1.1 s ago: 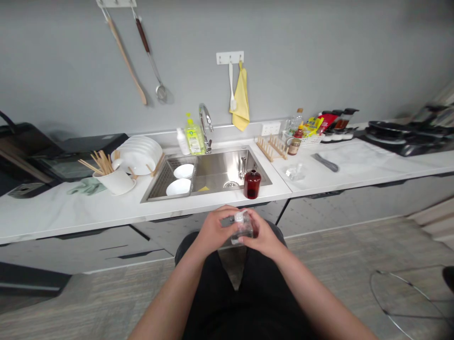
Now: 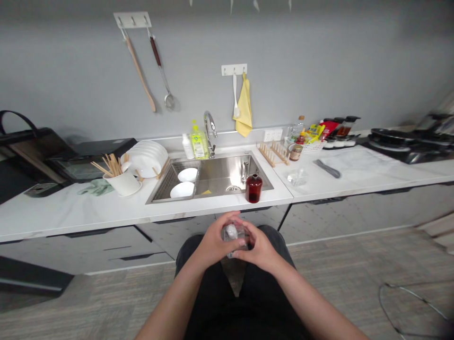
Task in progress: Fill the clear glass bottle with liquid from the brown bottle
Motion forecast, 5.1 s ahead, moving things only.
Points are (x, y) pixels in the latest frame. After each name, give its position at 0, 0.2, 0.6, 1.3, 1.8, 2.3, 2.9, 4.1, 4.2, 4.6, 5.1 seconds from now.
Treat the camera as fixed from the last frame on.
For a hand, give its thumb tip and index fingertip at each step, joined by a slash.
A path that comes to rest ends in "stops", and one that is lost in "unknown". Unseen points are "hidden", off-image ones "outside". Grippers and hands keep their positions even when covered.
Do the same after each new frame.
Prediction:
clear square glass bottle: (237, 242) (235, 240) (234, 238) (233, 233) (233, 229) (234, 231) (235, 230) (228, 229) (226, 231) (214, 233) (208, 218)
white spray cap with tube: (231, 230) (232, 229) (229, 228) (224, 214) (222, 209) (222, 208) (224, 211) (206, 217) (203, 220) (185, 220) (128, 204)
left hand: (244, 241)/(239, 215) (238, 237)/(235, 215) (234, 236)/(230, 214) (229, 218)/(225, 206) (227, 213)/(224, 203) (227, 211)/(224, 201) (228, 215)/(224, 201) (211, 217)/(209, 213) (208, 219)/(205, 217) (190, 218)/(186, 216) (131, 202)/(127, 205)
right hand: (232, 256)/(233, 226) (232, 256)/(233, 225) (229, 254)/(230, 224) (227, 247)/(232, 222) (229, 244)/(234, 218) (230, 243)/(234, 217) (231, 242)/(235, 218) (223, 240)/(226, 216) (221, 243)/(224, 218) (211, 245)/(213, 220) (204, 227)/(207, 209)

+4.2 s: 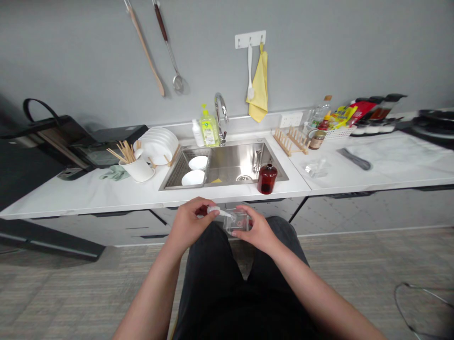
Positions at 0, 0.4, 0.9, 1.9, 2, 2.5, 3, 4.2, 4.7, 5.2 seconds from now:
clear square glass bottle: (237, 222) (225, 222) (218, 207) (222, 201) (223, 201) (224, 201) (230, 209) (217, 154) (224, 147) (224, 150)
brown bottle: (267, 179) (267, 179) (267, 179) (267, 179) (267, 179) hidden hidden (247, 153) (239, 157) (241, 158)
white spray cap with tube: (214, 210) (196, 209) (143, 190) (147, 188) stops
left hand: (219, 210)/(216, 208) (200, 208)/(197, 205) (145, 189)/(142, 191) (150, 186)/(148, 189) (150, 186)/(147, 188) (208, 205)/(205, 188) (233, 221)/(226, 201) (220, 160)/(213, 151) (225, 151)/(221, 144) (225, 153)/(221, 145)
right hand: (232, 233)/(235, 209) (221, 234)/(223, 210) (215, 217)/(218, 198) (218, 210)/(223, 194) (219, 210)/(224, 194) (220, 211)/(224, 193) (233, 221)/(237, 195) (244, 159)/(244, 143) (238, 162)/(236, 151) (239, 163)/(237, 152)

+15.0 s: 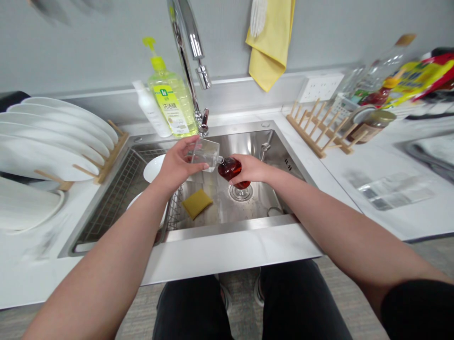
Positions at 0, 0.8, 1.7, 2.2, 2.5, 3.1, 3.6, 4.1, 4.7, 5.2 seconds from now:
clear square glass bottle: (206, 154) (206, 154) (207, 153) (206, 152) (206, 149) (206, 144) (207, 141) (209, 137) (212, 134) (214, 131)
left hand: (210, 168)/(200, 139) (210, 167)/(202, 136) (209, 168)/(203, 135) (209, 167)/(202, 133) (209, 164)/(203, 129) (208, 160)/(206, 124) (209, 158)/(207, 120) (212, 154)/(210, 115) (217, 149)/(212, 113) (220, 149)/(216, 110)
right hand: (231, 185)/(227, 168) (230, 186)/(226, 168) (229, 187)/(222, 169) (227, 187)/(221, 167) (226, 185)/(221, 165) (224, 184)/(219, 162) (223, 182)/(219, 161) (223, 180)/(220, 158) stops

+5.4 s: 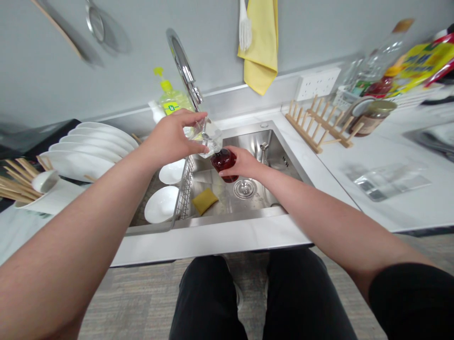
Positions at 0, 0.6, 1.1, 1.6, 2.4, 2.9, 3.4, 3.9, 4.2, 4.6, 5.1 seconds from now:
clear square glass bottle: (206, 136) (208, 134) (208, 134) (208, 134) (209, 133) (210, 134) (210, 133) (206, 138) (199, 149) (189, 156) (173, 175)
brown bottle: (226, 164) (225, 165) (225, 164) (226, 163) (226, 163) (226, 164) (226, 164) (226, 164) (226, 164) (229, 161) (279, 187)
left hand: (209, 152)/(209, 119) (211, 151)/(212, 122) (211, 149)/(211, 118) (213, 150)/(212, 121) (214, 150)/(213, 120) (215, 149)/(213, 119) (213, 149)/(212, 119) (209, 152)/(205, 119) (204, 159)/(189, 133) (190, 162)/(184, 153) (175, 185)/(172, 172)
right hand: (220, 175)/(218, 156) (220, 175)/(218, 156) (220, 174)/(218, 156) (220, 175)/(218, 156) (220, 174)/(218, 156) (220, 174)/(219, 155) (221, 175)/(219, 155) (220, 175)/(218, 154) (220, 176)/(217, 155) (222, 173)/(222, 150) (267, 208)/(271, 166)

